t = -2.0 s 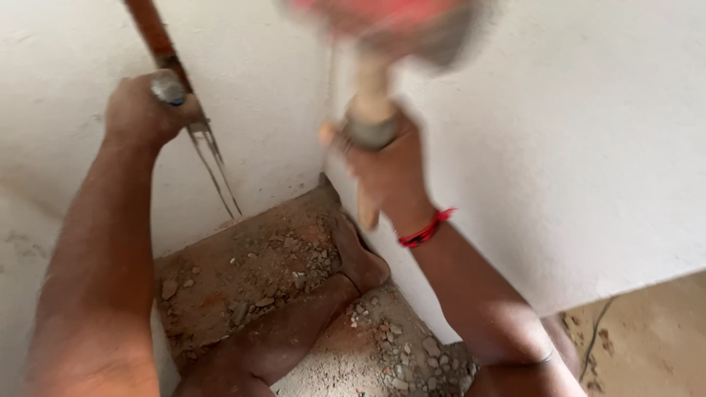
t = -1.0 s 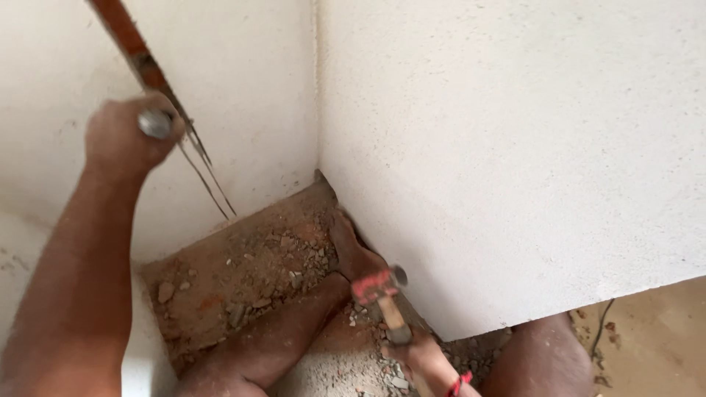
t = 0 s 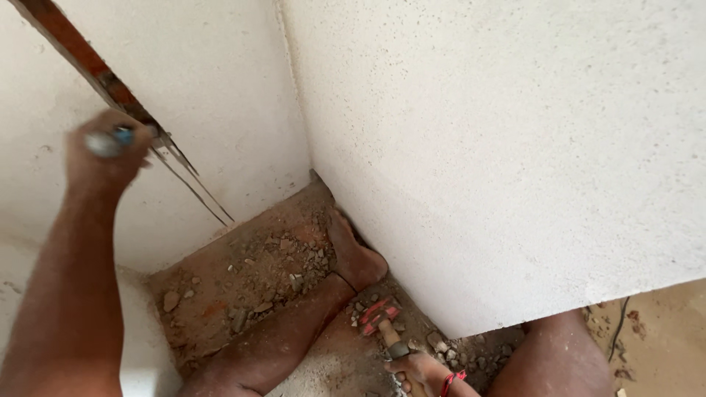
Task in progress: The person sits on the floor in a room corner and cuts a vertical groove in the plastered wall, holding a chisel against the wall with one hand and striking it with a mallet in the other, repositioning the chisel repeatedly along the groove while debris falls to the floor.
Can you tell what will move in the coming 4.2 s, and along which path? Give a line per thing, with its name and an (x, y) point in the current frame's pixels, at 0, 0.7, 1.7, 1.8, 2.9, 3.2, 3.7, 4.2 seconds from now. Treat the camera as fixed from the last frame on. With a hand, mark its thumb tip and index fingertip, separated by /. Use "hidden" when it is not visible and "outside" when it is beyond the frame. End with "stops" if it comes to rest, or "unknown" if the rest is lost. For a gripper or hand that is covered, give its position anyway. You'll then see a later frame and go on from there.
blue metal chisel: (121, 137) (110, 157) (128, 153) (147, 165) (127, 172) (128, 168) (142, 162) hidden
red-headed mallet with wooden handle: (390, 335) (391, 337) (391, 337) (390, 337) (388, 336) (388, 333) (360, 284) (198, 201)
left hand: (147, 138)/(143, 136) (122, 143)/(128, 147) (142, 140)/(145, 145) (167, 148)/(165, 154) (152, 155)/(140, 168) (146, 157)/(137, 168) (160, 142)/(147, 150) (164, 148)/(156, 128)
right hand: (379, 364)/(393, 363) (376, 364)/(389, 365) (377, 365)/(390, 370) (376, 366)/(389, 370) (377, 368)/(393, 373) (378, 369)/(392, 372) (349, 309)/(359, 287) (241, 213)/(237, 195)

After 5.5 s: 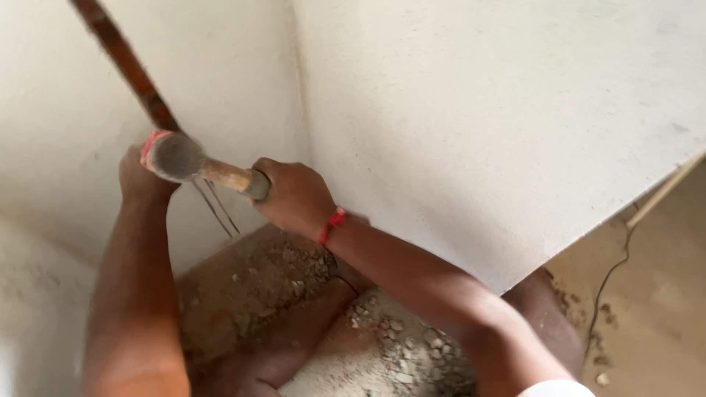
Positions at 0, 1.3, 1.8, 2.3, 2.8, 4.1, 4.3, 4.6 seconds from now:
blue metal chisel: hidden (160, 157) (145, 181) (144, 200) (159, 198) (159, 190) (173, 184) (166, 209)
red-headed mallet with wooden handle: (225, 175) (296, 202) (376, 327) (388, 343) (385, 339) stops
left hand: (194, 148)/(178, 144) (180, 146)/(173, 144) (166, 162)/(166, 164) (155, 177)/(153, 172) (169, 178)/(173, 180) (176, 173)/(173, 177) (186, 166)/(179, 170) (182, 195)/(182, 192)
right hand: (253, 196)/(259, 187) (300, 224)/(310, 204) (365, 357)/(375, 355) (370, 367)/(385, 374) (366, 363)/(380, 369) stops

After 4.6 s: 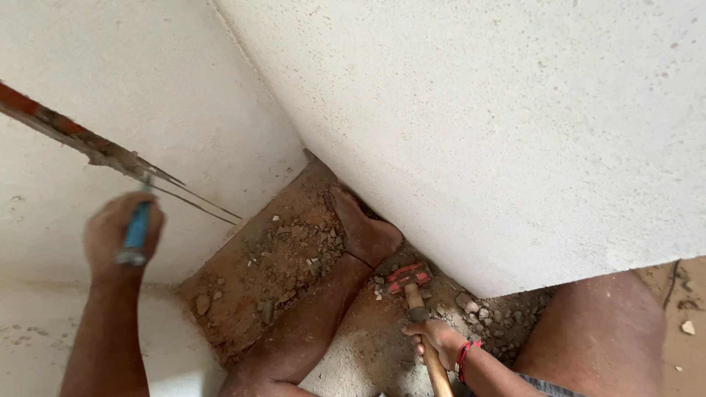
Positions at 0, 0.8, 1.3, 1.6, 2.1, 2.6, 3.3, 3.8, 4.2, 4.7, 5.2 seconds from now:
blue metal chisel: (139, 221) (53, 162) (71, 175) (76, 180) (82, 177) (83, 178) (91, 176) (91, 178) (93, 179) (92, 182) (91, 187)
red-headed mallet with wooden handle: (415, 301) (417, 297) (418, 293) (420, 292) (391, 262) (286, 225) (284, 229) (294, 229) (209, 244) (128, 255) (120, 235)
left hand: (152, 201)/(151, 198) (72, 143)/(77, 141) (86, 157)/(81, 157) (84, 164)/(83, 160) (94, 162)/(96, 159) (87, 160)/(90, 157) (104, 162)/(104, 157) (97, 160)/(98, 156) (92, 156)/(93, 154) (87, 151)/(90, 152) (94, 175)/(99, 172)
right hand: (398, 328)/(412, 331) (402, 325)/(419, 330) (399, 317)/(411, 316) (401, 316)/(411, 312) (385, 296)/(392, 266) (284, 255)/(292, 218) (282, 263)/(292, 218) (294, 262)/(304, 206) (223, 265)/(226, 232) (168, 237)/(160, 224) (166, 237)/(157, 213)

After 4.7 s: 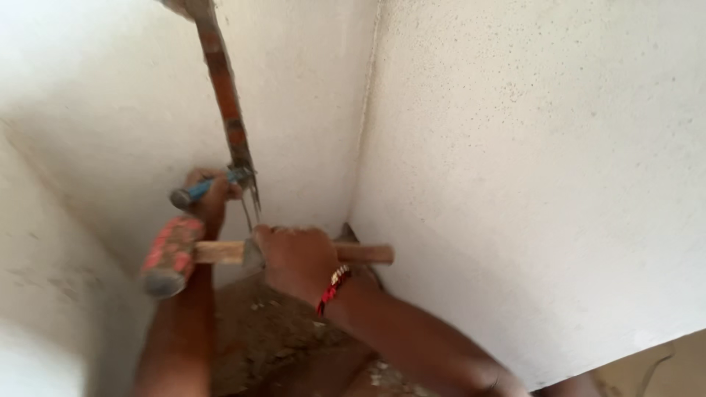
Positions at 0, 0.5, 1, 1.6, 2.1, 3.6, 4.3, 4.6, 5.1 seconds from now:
blue metal chisel: (210, 185) (204, 189) (207, 190) (200, 192) (207, 189) (209, 181) (208, 140) (226, 148) (200, 162)
red-headed mallet with wooden handle: (226, 253) (232, 234) (212, 239) (207, 249) (226, 234) (226, 294) (277, 170) (344, 222) (393, 385)
left hand: (225, 163)/(222, 165) (213, 181)/(215, 181) (220, 177)/(220, 175) (220, 170)/(220, 172) (219, 176)/(220, 175) (223, 168)/(225, 173) (235, 156)/(224, 159) (239, 160)/(232, 160) (214, 157)/(215, 159)
right hand: (264, 250)/(263, 237) (264, 249)/(266, 228) (243, 259)/(246, 251) (249, 249)/(248, 242) (258, 255)/(259, 239) (257, 278)/(263, 258) (285, 212)/(292, 205) (328, 251)/(332, 246) outside

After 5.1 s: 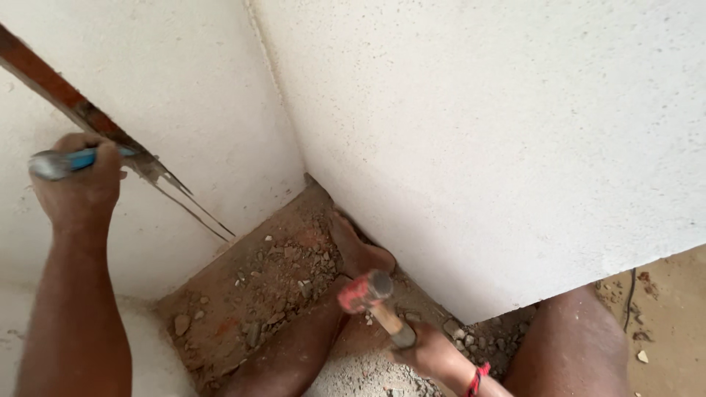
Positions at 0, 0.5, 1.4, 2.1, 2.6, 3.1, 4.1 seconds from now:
blue metal chisel: (88, 159) (127, 189) (115, 208) (143, 229) (145, 212) (121, 220) (143, 214)
red-headed mallet with wooden handle: (388, 320) (406, 321) stops
left hand: (104, 148)/(108, 149) (128, 157)/(134, 171) (137, 183)/(141, 186) (149, 200)/(148, 200) (159, 189)/(138, 180) (145, 193)/(133, 196) (156, 191)/(145, 191)
right hand: (388, 356)/(399, 346) (402, 354)/(411, 348) (398, 353)/(413, 357) stops

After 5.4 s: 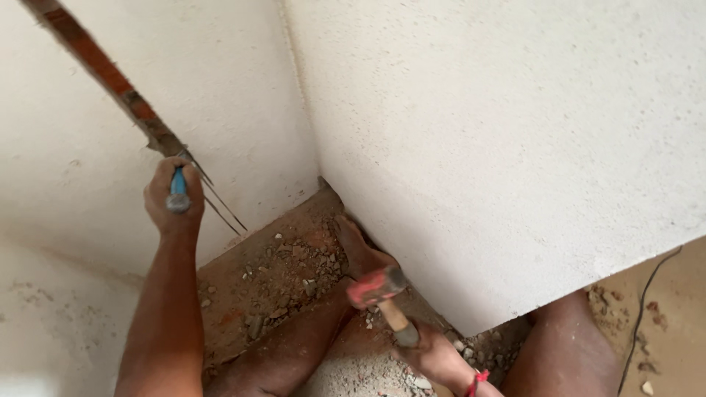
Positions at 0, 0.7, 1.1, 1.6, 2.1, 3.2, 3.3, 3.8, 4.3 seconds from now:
blue metal chisel: (179, 183) (176, 186) (180, 187) (169, 174) (166, 171) (175, 181) (185, 183) (198, 216) (120, 178)
red-headed mallet with wooden handle: (395, 316) (224, 292) (226, 337) (208, 316) (202, 303) (192, 213) (207, 218) (381, 325) (395, 326)
left hand: (187, 160)/(188, 162) (185, 167)/(186, 166) (188, 169)/(189, 172) (186, 155)/(184, 162) (185, 155)/(181, 161) (192, 163)/(186, 164) (198, 167)/(190, 168) (206, 190)/(198, 193) (148, 160)/(155, 163)
right hand: (393, 354)/(396, 338) (241, 276)/(248, 255) (247, 313)/(252, 301) (231, 297)/(237, 279) (234, 278)/(232, 262) (228, 228)/(235, 223) (234, 236)/(240, 224) (378, 352)/(387, 342) (397, 359)/(404, 351)

